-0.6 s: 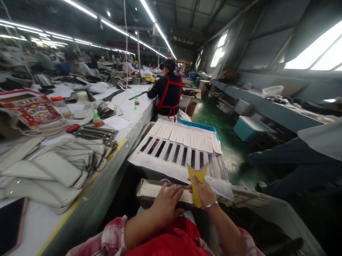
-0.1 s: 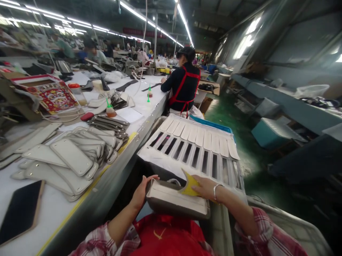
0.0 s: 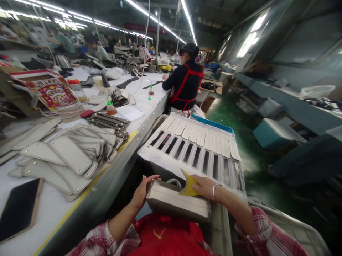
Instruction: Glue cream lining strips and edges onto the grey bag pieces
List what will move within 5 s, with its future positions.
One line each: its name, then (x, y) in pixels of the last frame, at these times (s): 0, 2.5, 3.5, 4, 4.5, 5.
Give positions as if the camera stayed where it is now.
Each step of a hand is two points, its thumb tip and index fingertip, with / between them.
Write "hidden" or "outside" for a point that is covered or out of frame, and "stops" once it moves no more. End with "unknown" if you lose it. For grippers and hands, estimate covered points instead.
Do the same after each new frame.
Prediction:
yellow plastic scraper tool: (191, 185) (157, 172) (163, 174) (170, 182) (169, 176) (168, 179)
left hand: (145, 176)/(158, 177) (148, 190)/(150, 189) (164, 183)/(164, 179) (168, 188)/(169, 179) (155, 188)/(162, 175) (163, 188)/(164, 184)
right hand: (193, 185)/(189, 181) (143, 178)/(151, 176) (148, 175)/(154, 177) (154, 176)/(159, 179) (156, 171)/(163, 175) (154, 172)/(160, 177)

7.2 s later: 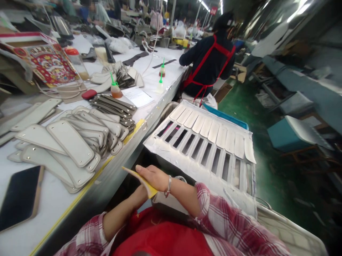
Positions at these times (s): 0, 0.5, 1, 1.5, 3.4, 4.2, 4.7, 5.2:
grey bag with cream panel: (172, 203) (176, 207) (172, 209) (172, 209) (172, 209) (185, 214) (184, 204) (155, 195)
yellow plastic scraper tool: (145, 184) (175, 172) (153, 167) (153, 165) (169, 177) (220, 207) (213, 219) (206, 234)
left hand: (157, 179)/(162, 178) (146, 183)/(154, 178) (151, 175)/(157, 158) (155, 164)/(161, 155) (137, 183)/(147, 178) (167, 221)/(156, 195) (169, 198)/(159, 183) (161, 172)/(150, 164)
right hand: (138, 164)/(146, 181) (183, 155)/(175, 162) (147, 167)/(151, 162) (148, 173)/(149, 167) (167, 177)/(159, 186) (213, 213)/(209, 205) unknown

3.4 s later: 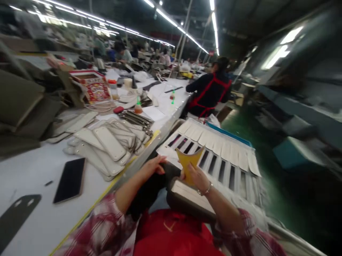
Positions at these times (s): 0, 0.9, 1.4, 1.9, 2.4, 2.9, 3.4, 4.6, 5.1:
grey bag with cream panel: (191, 200) (199, 206) (197, 201) (172, 192) (177, 202) (193, 210) (185, 212) (186, 204) (182, 206)
yellow plastic scraper tool: (189, 165) (229, 201) (224, 210) (218, 220) (211, 232) outside hidden (225, 219) (223, 213)
left hand: (167, 167)/(172, 167) (187, 202)/(174, 187) (185, 190)/(176, 179) (178, 169)/(168, 163) (184, 184)/(174, 164) (196, 222)/(209, 196) (199, 234)/(207, 203) (220, 196)/(219, 211) (214, 190)/(215, 211)
right hand: (189, 163)/(181, 173) (223, 205)/(220, 201) unknown

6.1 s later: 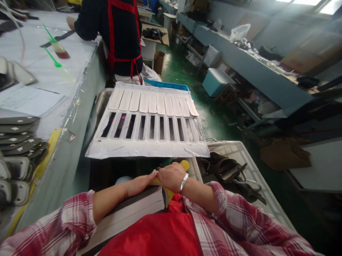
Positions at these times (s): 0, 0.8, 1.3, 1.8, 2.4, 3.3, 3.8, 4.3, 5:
grey bag with cream panel: (129, 215) (128, 217) (128, 216) (127, 219) (127, 221) (131, 217) (133, 222) (126, 227) (135, 219)
yellow plastic scraper tool: (172, 181) (173, 187) (172, 186) (172, 187) (172, 193) (174, 191) (177, 200) (173, 188) (173, 175)
left hand: (157, 170)/(163, 178) (160, 175)/(155, 191) (160, 179)/(157, 190) (159, 183)/(160, 195) (160, 186)/(166, 192) (162, 190)/(164, 184) (166, 194)/(167, 189) (152, 215)/(155, 184) (164, 189)/(160, 190)
right hand: (156, 173)/(163, 179) (158, 175)/(163, 180) (158, 173)/(162, 180) (156, 178)/(161, 182) (158, 181)/(161, 183) (160, 185)/(162, 185) (163, 186)/(167, 189) (157, 184)/(164, 181) (154, 184)/(158, 179)

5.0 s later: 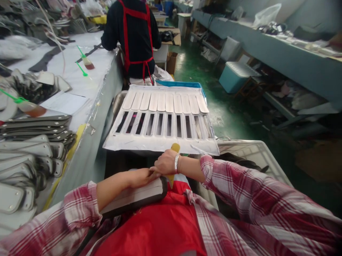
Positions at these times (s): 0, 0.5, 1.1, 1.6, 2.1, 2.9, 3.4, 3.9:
grey bag with cream panel: (134, 196) (133, 200) (125, 202) (136, 196) (144, 192) (144, 190) (145, 193) (145, 190)
yellow plastic scraper tool: (172, 165) (180, 184) (181, 209) (176, 205) (172, 201) (169, 199) (166, 198) (164, 197)
left hand: (161, 175)/(159, 178) (159, 186)/(160, 171) (157, 201)/(157, 170) (159, 187)/(159, 161) (174, 174)/(167, 155) (174, 176)/(168, 162) (174, 183)/(169, 161) (175, 181)/(169, 160)
right hand: (152, 170)/(158, 168) (169, 173)/(174, 177) (176, 203)/(173, 196) unknown

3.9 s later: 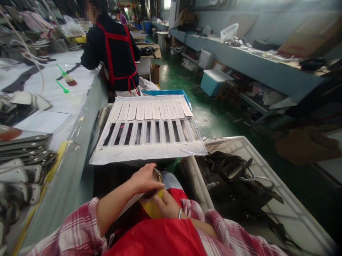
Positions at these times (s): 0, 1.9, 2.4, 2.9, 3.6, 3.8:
grey bag with cream panel: (134, 201) (129, 203) (123, 202) (123, 203) (124, 200) (123, 199)
yellow plastic scraper tool: (154, 204) (150, 211) (164, 157) (157, 156) stops
left hand: (163, 186)/(157, 166) (154, 182)/(154, 164) (151, 194)/(145, 169) (150, 193)/(147, 170) (150, 191)/(147, 169) (149, 195)/(146, 170)
right hand: (154, 197)/(154, 195) (149, 201)/(147, 204) (157, 152)/(158, 152) (150, 152)/(153, 153) (153, 149)/(156, 149) (151, 150)/(153, 149)

